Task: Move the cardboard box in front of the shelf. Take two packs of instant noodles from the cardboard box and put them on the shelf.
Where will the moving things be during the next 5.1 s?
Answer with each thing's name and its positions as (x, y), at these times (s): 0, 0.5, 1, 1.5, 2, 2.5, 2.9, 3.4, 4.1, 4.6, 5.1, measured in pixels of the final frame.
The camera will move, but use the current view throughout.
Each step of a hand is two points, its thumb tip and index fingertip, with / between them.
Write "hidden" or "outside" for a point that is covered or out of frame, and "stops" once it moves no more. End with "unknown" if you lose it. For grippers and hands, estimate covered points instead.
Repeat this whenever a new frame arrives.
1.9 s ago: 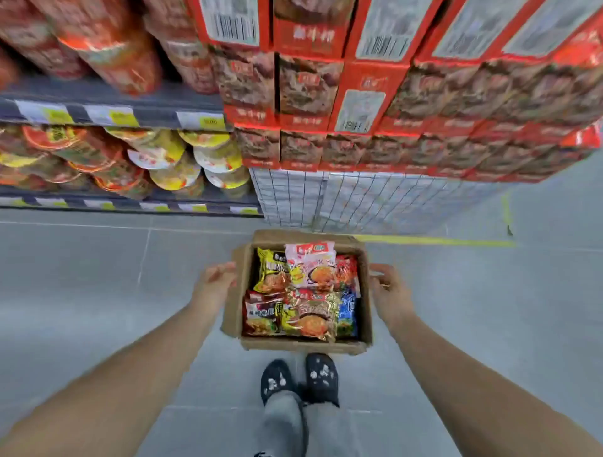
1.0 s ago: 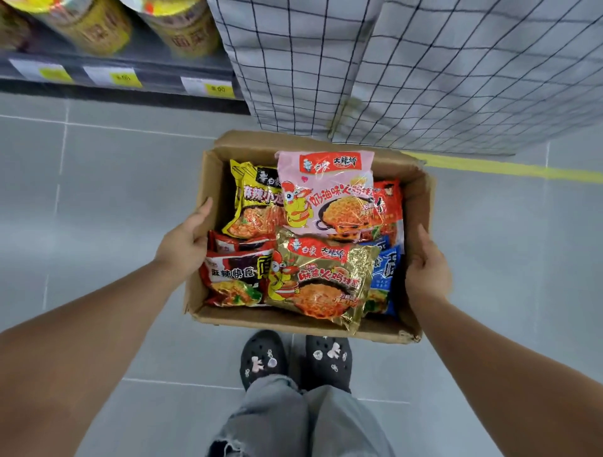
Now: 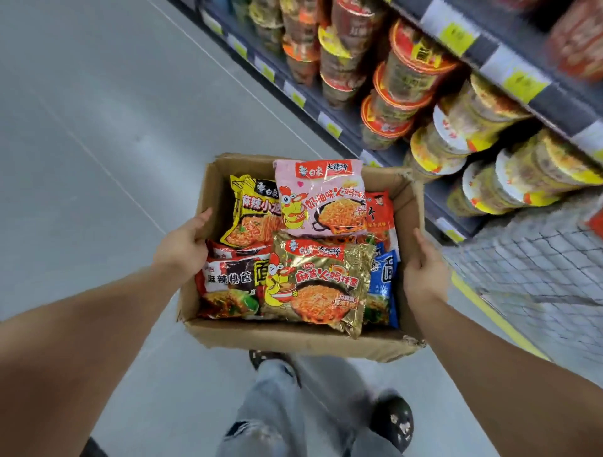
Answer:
open cardboard box: (304, 254) (157, 154) (35, 46) outside outside outside outside outside outside stops
pink noodle pack: (320, 196) (320, 196) (320, 196) (320, 196) (320, 196) (320, 196) (320, 196) (320, 196) outside outside outside
gold noodle pack: (318, 283) (318, 283) (318, 283) (318, 283) (318, 283) (318, 283) (318, 283) (318, 283) (318, 283) outside outside
left hand: (192, 241)/(208, 204) (42, 172)/(46, 138) outside outside outside outside outside outside outside outside outside
right hand: (419, 255)/(415, 226) (254, 110)/(247, 89) outside outside outside outside outside outside outside outside outside

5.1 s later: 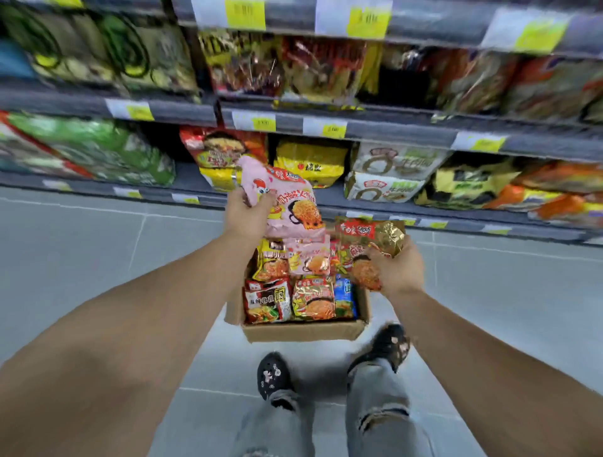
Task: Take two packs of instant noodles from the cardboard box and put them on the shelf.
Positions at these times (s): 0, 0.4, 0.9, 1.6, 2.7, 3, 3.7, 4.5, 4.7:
pink noodle pack: (283, 198) outside hidden hidden hidden hidden hidden hidden hidden
gold noodle pack: (367, 249) outside hidden hidden hidden hidden hidden hidden hidden
left hand: (274, 189)/(261, 199) outside unknown
right hand: (367, 246)/(385, 243) outside unknown

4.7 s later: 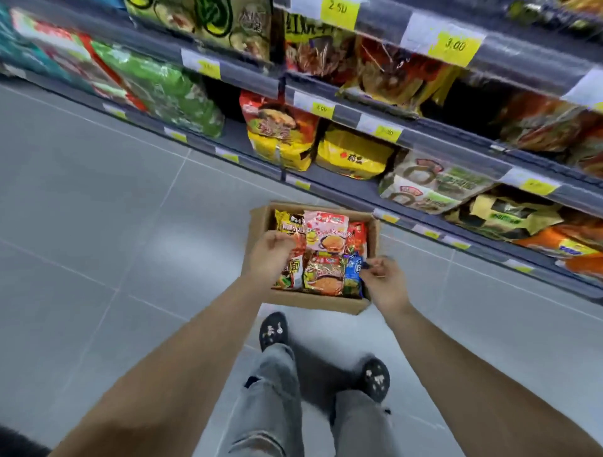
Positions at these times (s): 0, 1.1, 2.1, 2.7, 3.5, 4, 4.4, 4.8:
gold noodle pack: (324, 274) (323, 275) outside hidden hidden hidden hidden hidden
left hand: (297, 241)/(296, 241) (317, 236)/(308, 238) unknown
right hand: (361, 274)/(366, 266) (324, 271)/(338, 273) outside unknown

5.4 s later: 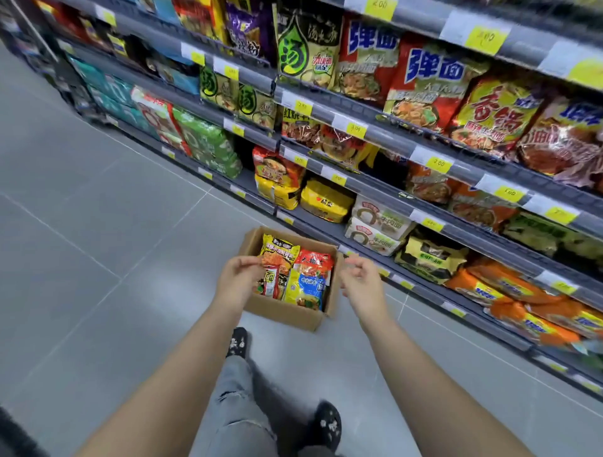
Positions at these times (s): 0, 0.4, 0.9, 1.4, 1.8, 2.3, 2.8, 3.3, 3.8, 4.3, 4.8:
yellow noodle pack: (278, 253) (278, 253) (278, 253) (278, 253) (274, 250) (273, 251) (275, 202) (364, 68) outside hidden hidden
red noodle pack: (315, 264) (315, 264) (315, 264) (313, 262) (307, 265) (302, 267) (333, 234) (499, 131) hidden hidden hidden
left hand: (264, 272)/(262, 264) (240, 229)/(243, 222) (262, 247)/(263, 244) (273, 250)/(263, 243) (271, 248)/(268, 245) (268, 249)/(265, 246) (273, 204)/(269, 193) (355, 68)/(345, 29) outside unknown
right hand: (340, 268)/(343, 264) (299, 250)/(301, 246) (310, 264)/(313, 258) (310, 263)/(324, 260) (301, 265)/(318, 265) (302, 264)/(316, 256) (323, 238)/(337, 240) (487, 137)/(547, 149) unknown

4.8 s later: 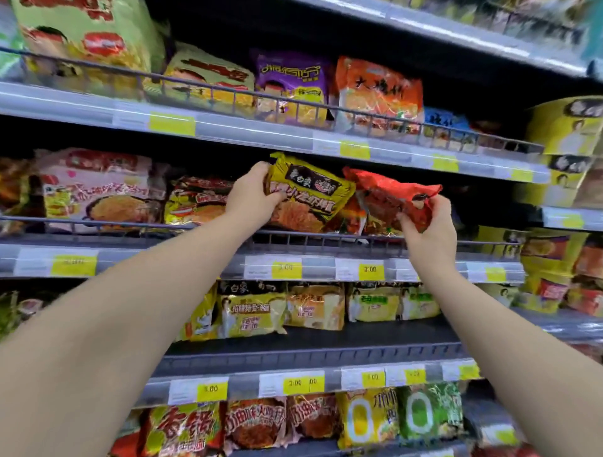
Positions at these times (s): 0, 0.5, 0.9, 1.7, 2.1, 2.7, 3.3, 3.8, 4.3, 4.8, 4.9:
yellow noodle pack: (306, 195) (283, 208) (301, 207) hidden hidden hidden hidden hidden hidden hidden hidden
red noodle pack: (391, 201) (345, 202) (343, 215) hidden hidden hidden hidden hidden hidden hidden hidden
left hand: (287, 192)/(275, 172) (259, 202)/(249, 168) (309, 211)/(305, 198) outside unknown
right hand: (401, 213)/(417, 196) (366, 195)/(377, 185) (365, 217)/(378, 192) outside outside outside outside outside outside outside outside

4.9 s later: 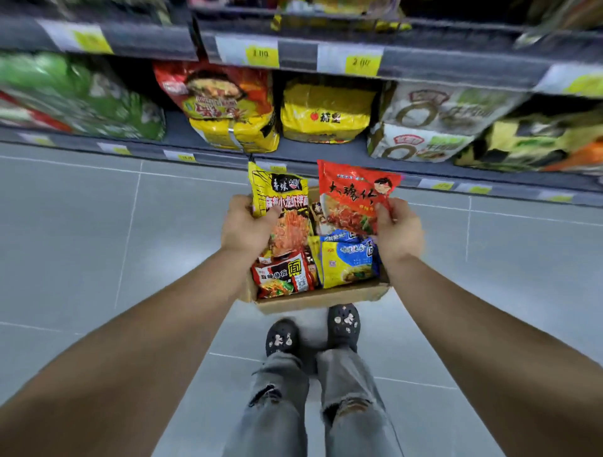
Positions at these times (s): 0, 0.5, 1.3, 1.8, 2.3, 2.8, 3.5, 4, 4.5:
yellow noodle pack: (281, 210) outside hidden hidden hidden hidden hidden hidden hidden
red noodle pack: (355, 198) outside hidden hidden hidden hidden hidden hidden hidden

